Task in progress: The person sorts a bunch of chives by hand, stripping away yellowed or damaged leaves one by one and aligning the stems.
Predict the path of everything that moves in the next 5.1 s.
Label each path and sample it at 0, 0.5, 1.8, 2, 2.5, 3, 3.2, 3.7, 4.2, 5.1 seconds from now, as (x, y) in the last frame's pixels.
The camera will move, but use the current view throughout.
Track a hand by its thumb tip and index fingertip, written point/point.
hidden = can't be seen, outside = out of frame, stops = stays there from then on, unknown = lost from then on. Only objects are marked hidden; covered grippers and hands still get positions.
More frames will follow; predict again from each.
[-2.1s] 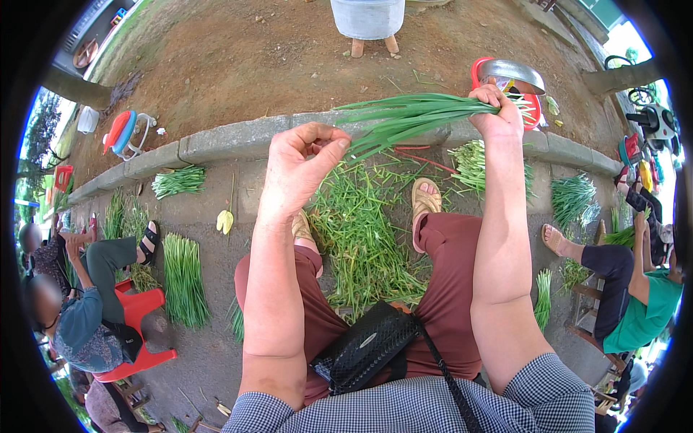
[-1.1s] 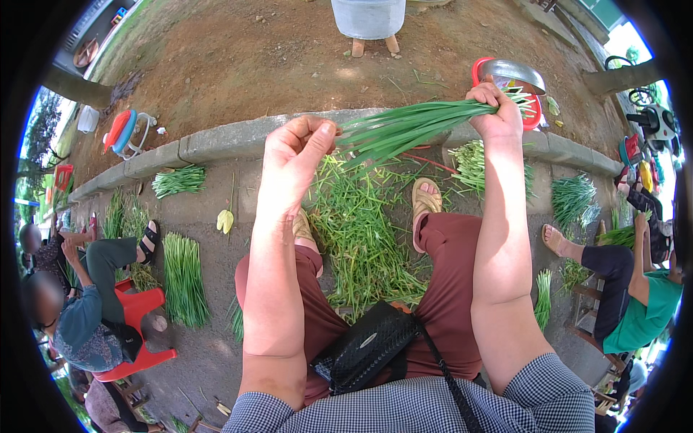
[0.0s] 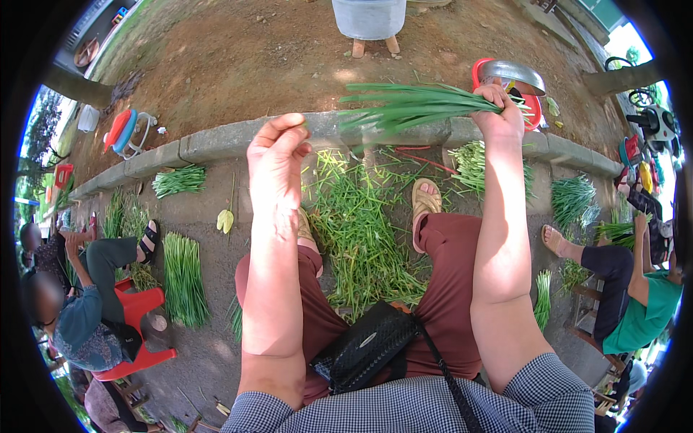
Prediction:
bunch of green chives: (433, 104) (430, 106) (436, 108) (403, 128) (399, 128) (426, 121) (432, 118) (429, 112) (426, 113) (423, 114)
left hand: (299, 124)/(294, 116) (326, 122)/(332, 115) (393, 151)/(363, 104) (390, 157)/(380, 129) (396, 144)/(413, 146) (341, 111)/(378, 130) (314, 110)/(356, 128) (314, 120)/(317, 120) (351, 145)/(350, 134) (359, 150)/(358, 135)
right hand: (497, 84)/(502, 81) (492, 86)/(496, 84) (442, 69)/(438, 66) (415, 80)/(407, 81) (427, 60)/(396, 58) (480, 60)/(467, 54) (497, 66)/(486, 58) (494, 71)/(487, 66) (483, 77)/(476, 73) (477, 75)/(468, 71)

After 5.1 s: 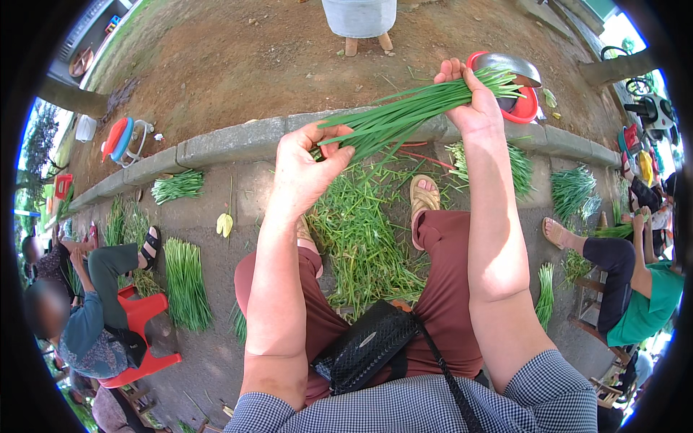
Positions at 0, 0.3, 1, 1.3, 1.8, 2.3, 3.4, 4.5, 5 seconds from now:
bunch of green chives: (414, 110) (413, 111) (414, 98) (412, 93) (407, 104) (404, 106) (409, 92) (421, 112) (417, 111)
left hand: (349, 149)/(348, 134) (350, 145)/(348, 137) (271, 116)/(270, 121) (276, 118)/(275, 118) (355, 134)/(353, 122) (355, 140)/(354, 133) (274, 126)/(308, 121) (245, 117)/(323, 98) (333, 118)/(316, 105)
right hand: (469, 68)/(459, 64) (467, 68)/(456, 64) (479, 79)/(470, 70) (484, 83)/(476, 74) (468, 80)/(459, 74) (455, 73)/(446, 70) (480, 72)/(477, 69) (490, 52)/(482, 47) (455, 55)/(446, 52)

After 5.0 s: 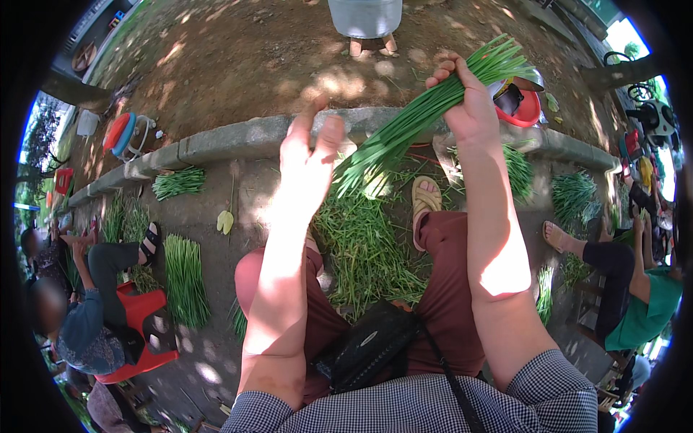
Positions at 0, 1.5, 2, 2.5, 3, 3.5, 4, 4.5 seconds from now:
bunch of green chives: (422, 113) (416, 140) (419, 134) (413, 127) (417, 124) (415, 126) (416, 126) (406, 121)
left hand: (340, 118)/(321, 104) (349, 129)/(406, 157) (348, 139)/(385, 163) (333, 140)/(339, 134) (343, 158)/(345, 153) (348, 167)/(348, 158) (341, 160)/(344, 156) (309, 127)/(310, 125)
right hand: (461, 58)/(452, 55) (457, 62)/(447, 55) (478, 64)/(471, 57) (475, 65)/(469, 62) (475, 68)/(470, 66) (474, 68)/(469, 66) (474, 68)/(466, 65) (467, 74)/(459, 70)

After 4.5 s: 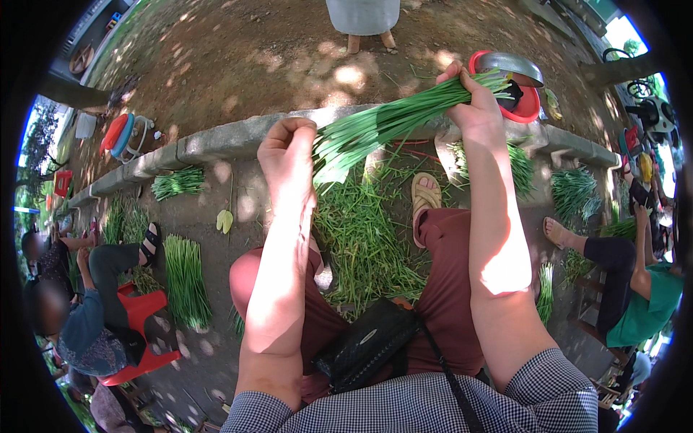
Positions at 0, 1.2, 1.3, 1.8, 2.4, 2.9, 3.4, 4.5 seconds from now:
bunch of green chives: (405, 117) (416, 122) (414, 121) (416, 143) (423, 146) (418, 146) (415, 146) (387, 148)
left hand: (308, 123)/(309, 122) (264, 119)/(346, 128) (273, 120)/(341, 129) (368, 136)/(381, 125) (369, 151)/(373, 140) (352, 141)/(355, 133) (367, 154)/(367, 150) (372, 143)/(391, 156)
right hand: (467, 69)/(459, 66) (488, 60)/(481, 53) (488, 59)/(480, 51) (450, 79)/(442, 68) (460, 92)/(455, 87) (454, 73)/(446, 89) (455, 59)/(445, 88) (393, 73)/(383, 73)

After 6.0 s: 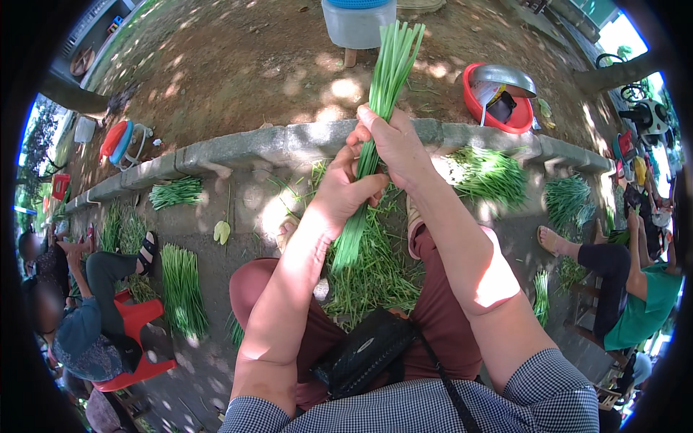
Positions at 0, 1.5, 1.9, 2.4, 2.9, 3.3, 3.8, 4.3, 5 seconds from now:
bunch of green chives: (371, 146) (368, 150) (371, 156) (378, 171) (377, 173) (391, 170) (435, 145) (525, 203) (466, 289)
left hand: (385, 175)/(380, 157) (363, 146)/(376, 157) (354, 152)/(382, 159) (356, 155)/(392, 166) (382, 184)/(393, 172) (372, 172)/(395, 176) (383, 207)/(397, 189) (348, 194)/(343, 178) (354, 215)/(351, 192)
right hand: (362, 108)/(361, 123) (369, 107)/(364, 104) (371, 103)/(364, 106) (376, 105)/(359, 104) (383, 98)/(363, 95) (414, 86)/(395, 77) (465, 81)/(457, 74) (512, 185)/(510, 178) (478, 277)/(478, 277)

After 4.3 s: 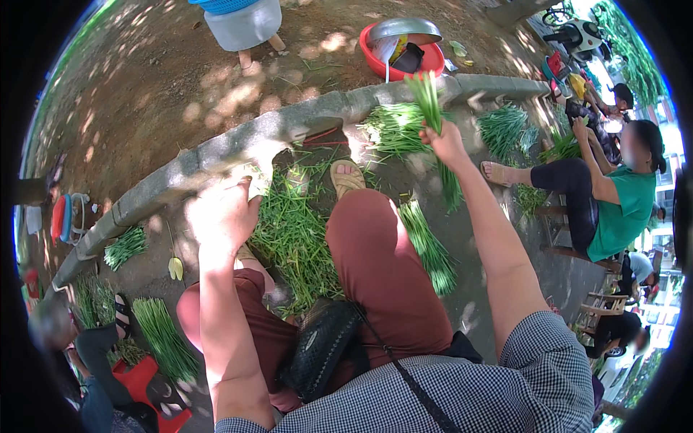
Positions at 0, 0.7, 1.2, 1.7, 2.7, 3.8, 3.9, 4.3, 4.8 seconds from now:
bunch of green chives: (441, 143) (421, 246) (419, 248) (432, 243) hidden hidden hidden hidden hidden
left hand: (253, 197)/(244, 183) (265, 214)/(256, 193) (276, 212)/(268, 197) (286, 222)/(277, 210) (252, 331)/(249, 329) (268, 319)/(254, 320) (268, 320)/(253, 319) (265, 320)/(255, 320) (262, 325)/(258, 322)
right hand: (426, 130)/(423, 123) (430, 230)/(430, 230) (421, 240)/(428, 233) (398, 194)/(404, 189) (260, 183)/(265, 177) (256, 211)/(264, 201) (256, 212)/(263, 201) (256, 213)/(263, 202) (250, 218)/(255, 205)

